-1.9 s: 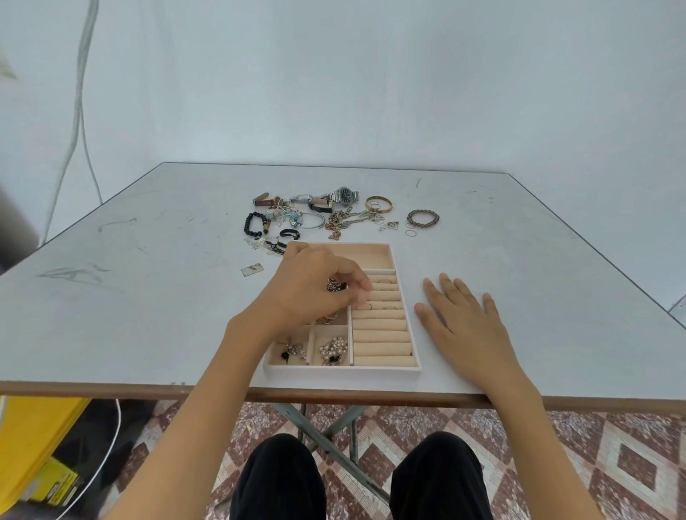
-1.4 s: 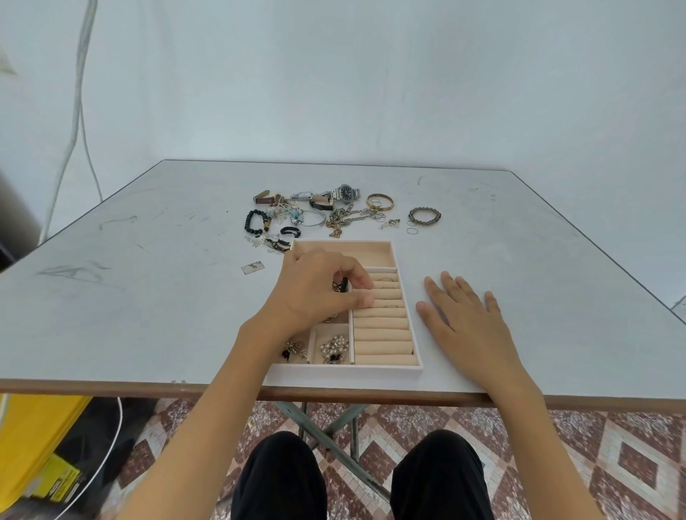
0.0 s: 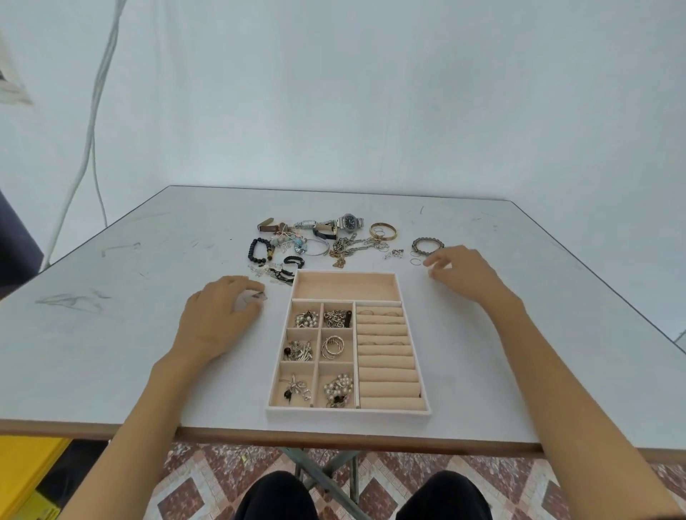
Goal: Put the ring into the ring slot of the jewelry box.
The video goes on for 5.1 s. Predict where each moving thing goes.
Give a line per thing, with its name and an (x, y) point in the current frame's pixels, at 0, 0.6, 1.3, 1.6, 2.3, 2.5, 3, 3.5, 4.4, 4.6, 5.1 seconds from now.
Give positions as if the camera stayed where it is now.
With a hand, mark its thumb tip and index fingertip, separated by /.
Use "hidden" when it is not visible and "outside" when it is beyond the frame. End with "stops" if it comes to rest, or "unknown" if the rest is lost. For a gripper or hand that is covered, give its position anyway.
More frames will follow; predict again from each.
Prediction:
thin silver ring: (416, 262) (420, 262) (423, 263) (408, 255) (363, 230) (348, 221) (343, 270) (358, 305) (356, 315) stops
thin small ring: (414, 255) (422, 258) (430, 260) (429, 260) (424, 262) (419, 261) (416, 250) (393, 350) (402, 335) (400, 343) (397, 345)
left hand: (263, 295)/(264, 288) (415, 250)/(410, 243) (419, 259)/(420, 255) (419, 259)/(410, 254) (412, 240)/(408, 232) (349, 222)/(343, 217) (335, 272)/(338, 261) (354, 305)/(352, 295) (351, 317)/(350, 306) stops
right hand: (433, 271)/(423, 267) (429, 249)/(416, 243) (425, 261)/(429, 256) (425, 262)/(428, 256) (421, 264)/(423, 259) (419, 262)/(421, 258) (417, 252)/(417, 249) (396, 352)/(395, 347) (406, 332)/(396, 327) (403, 333)/(402, 307) (397, 340)/(398, 311)

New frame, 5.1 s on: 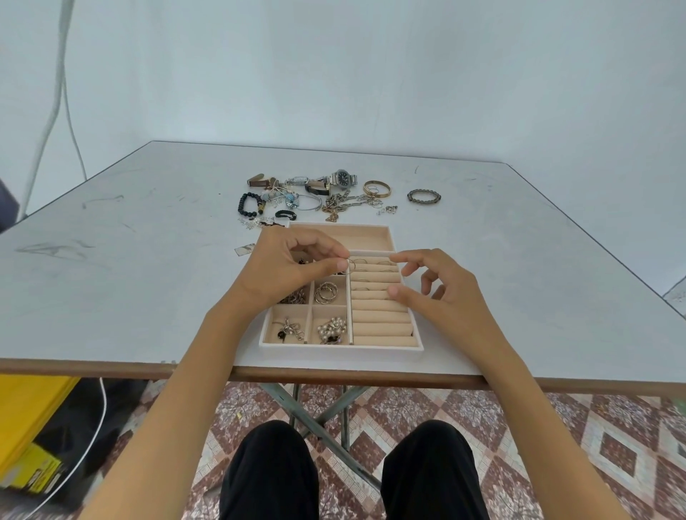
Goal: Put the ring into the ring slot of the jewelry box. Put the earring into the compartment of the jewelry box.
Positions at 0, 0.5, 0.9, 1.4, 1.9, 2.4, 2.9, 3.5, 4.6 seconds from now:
thin silver ring: (350, 265) (352, 266) (359, 280) (364, 291) (367, 293) (370, 294) (374, 293) (365, 301) (365, 301)
left hand: (345, 263)/(344, 253) (347, 265)/(346, 255) (357, 278)/(357, 267) (368, 292)/(366, 281) (371, 284)/(378, 282) (376, 290)/(380, 282) (383, 290)/(385, 286) (318, 195)/(321, 192) (372, 185)/(374, 188)
right hand: (390, 285)/(392, 257) (426, 259)/(413, 245) (411, 280)/(414, 255) (409, 279)/(412, 254) (409, 279)/(413, 254) (410, 279)/(413, 254) (409, 279)/(412, 254) (406, 214)/(403, 214) (392, 206)/(391, 202)

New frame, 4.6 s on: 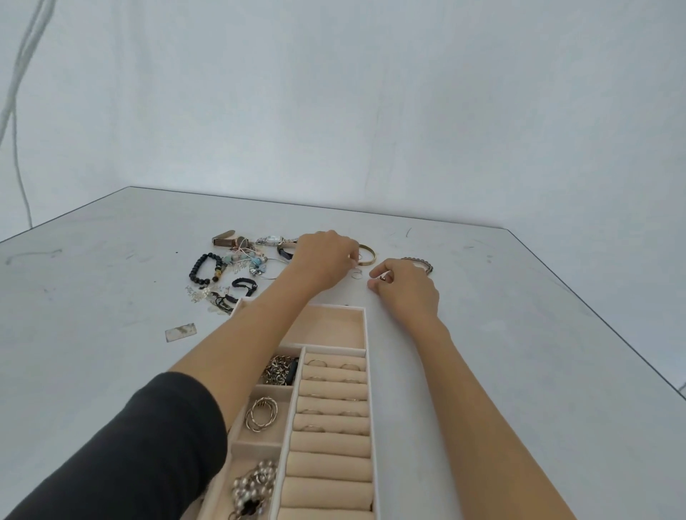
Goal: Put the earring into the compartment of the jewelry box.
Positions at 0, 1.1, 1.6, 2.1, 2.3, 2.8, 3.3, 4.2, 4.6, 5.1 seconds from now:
silver dangling earring: (355, 274) (355, 282) (350, 271) (297, 256) (216, 296) (183, 359) (157, 513) (163, 516) (163, 516) hidden
silver dangling earring: (383, 278) (381, 278) (381, 278) (379, 279) (374, 278) (309, 291) (273, 381) (185, 456) (151, 493) (170, 496)
left hand: (352, 252)/(355, 254) (358, 276)/(362, 262) (336, 264)/(354, 259) (292, 250)/(300, 238) (209, 285)/(218, 273) (191, 342)/(197, 340) (171, 471)/(183, 465) (178, 389)/(187, 340) stops
right hand: (373, 278)/(373, 273) (375, 278)/(371, 278) (374, 278)/(371, 279) (375, 282)/(373, 283) (375, 274)/(367, 276) (315, 271)/(314, 262) (280, 353)/(278, 337) (195, 432)/(192, 416) (156, 460)/(144, 447) (175, 469)/(159, 465)

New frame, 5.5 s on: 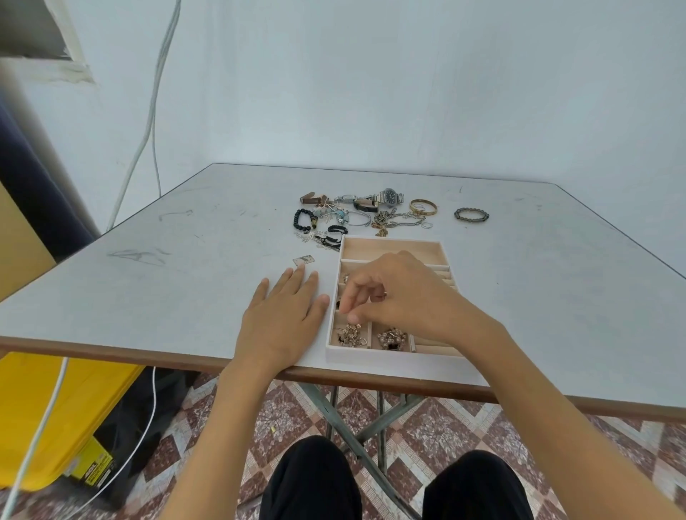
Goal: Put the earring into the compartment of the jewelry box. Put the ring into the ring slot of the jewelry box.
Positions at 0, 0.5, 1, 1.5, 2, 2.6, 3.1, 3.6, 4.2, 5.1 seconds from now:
thin gold ring: (427, 225) (427, 225) (427, 225) (427, 225) (427, 225) (428, 225) (428, 225) (412, 193) (374, 255) (374, 259)
thin metal ring: hidden hidden hidden hidden hidden hidden (434, 224) (438, 207) (449, 258) (446, 315)
left hand: (322, 291)/(315, 262) (322, 291)/(315, 263) (322, 291)/(315, 263) (323, 290)/(315, 262) (325, 235)/(328, 236) (426, 216)/(426, 212) (422, 218)/(422, 220) (410, 190)/(406, 199) (369, 258)/(367, 261) (361, 258)/(365, 260)
right hand: (342, 321)/(340, 314) (343, 322)/(337, 320) (340, 338)/(327, 329) (361, 286)/(355, 281) (448, 205)/(443, 202) (430, 224)/(429, 219) (432, 224)/(434, 217) (439, 207)/(442, 204) (450, 261)/(447, 257) (449, 318)/(445, 313)

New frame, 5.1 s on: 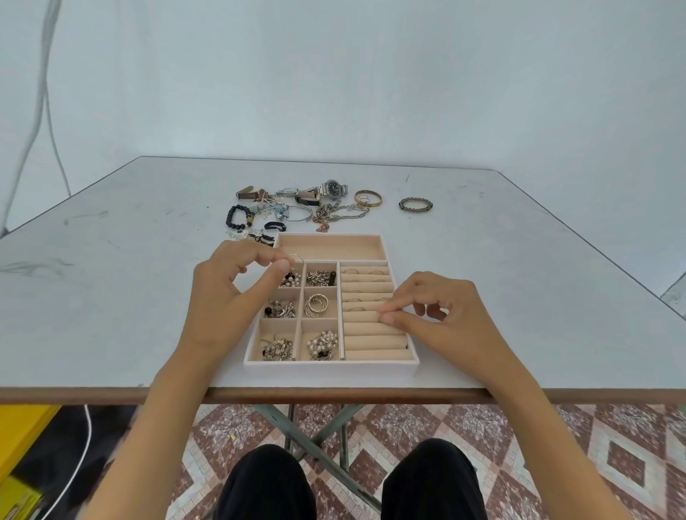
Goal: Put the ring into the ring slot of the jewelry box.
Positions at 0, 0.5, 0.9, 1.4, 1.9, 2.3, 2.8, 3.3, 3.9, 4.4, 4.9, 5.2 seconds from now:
thin gold ring: (297, 261) (297, 264) (298, 264) (298, 266) (321, 272) (358, 310) (355, 312) (361, 316) (361, 320) (362, 319) stops
left hand: (284, 259)/(291, 261) (287, 261)/(295, 261) (289, 263)/(295, 264) (289, 265)/(297, 266) (316, 269)/(322, 272) (364, 302)/(353, 311) (359, 308)/(351, 312) (361, 309)/(366, 310) (363, 313)/(366, 319) (366, 313)/(362, 320) (366, 295)/(365, 299) (351, 224)/(359, 227)
right hand: (383, 317)/(378, 313) (384, 306)/(383, 294) (382, 312)/(380, 296) (388, 301)/(387, 288) (408, 290)/(421, 262) (408, 290)/(421, 261) (407, 290)/(421, 261) (407, 290)/(420, 261) (407, 290)/(420, 262) (407, 290)/(420, 262) (405, 290)/(418, 263) (403, 260)/(410, 261)

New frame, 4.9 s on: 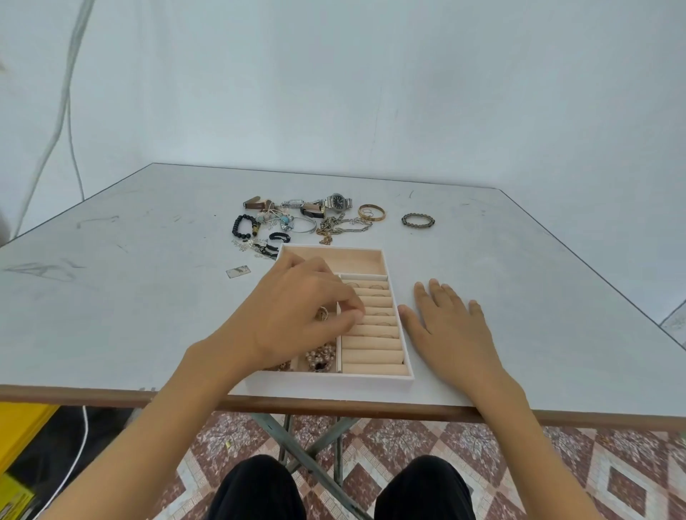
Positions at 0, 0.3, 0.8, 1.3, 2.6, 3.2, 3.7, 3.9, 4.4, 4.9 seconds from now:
thin silver ring: hidden hidden (366, 212) (366, 214) hidden (349, 205) (318, 258) (318, 282) (322, 297) (323, 296)
thin small ring: hidden hidden (372, 213) hidden (371, 212) (367, 198) (368, 248) (381, 280) (382, 339) (379, 342)
left hand: (364, 309)/(364, 313) (353, 239)/(360, 242) (360, 193)/(364, 198) (366, 202)/(372, 203) (351, 192)/(355, 193) (351, 202)/(349, 200) (317, 256)/(315, 251) (316, 280)/(314, 275) (321, 297)/(317, 290) (321, 298)/(316, 290)
right hand: (404, 305)/(418, 279) (403, 275)/(409, 277) (379, 207)/(383, 207) (364, 210)/(375, 204) (368, 211)/(365, 208) (366, 196)/(371, 193) (371, 246)/(373, 243) (385, 280)/(386, 277) (386, 335)/(388, 330) (380, 341)/(382, 338)

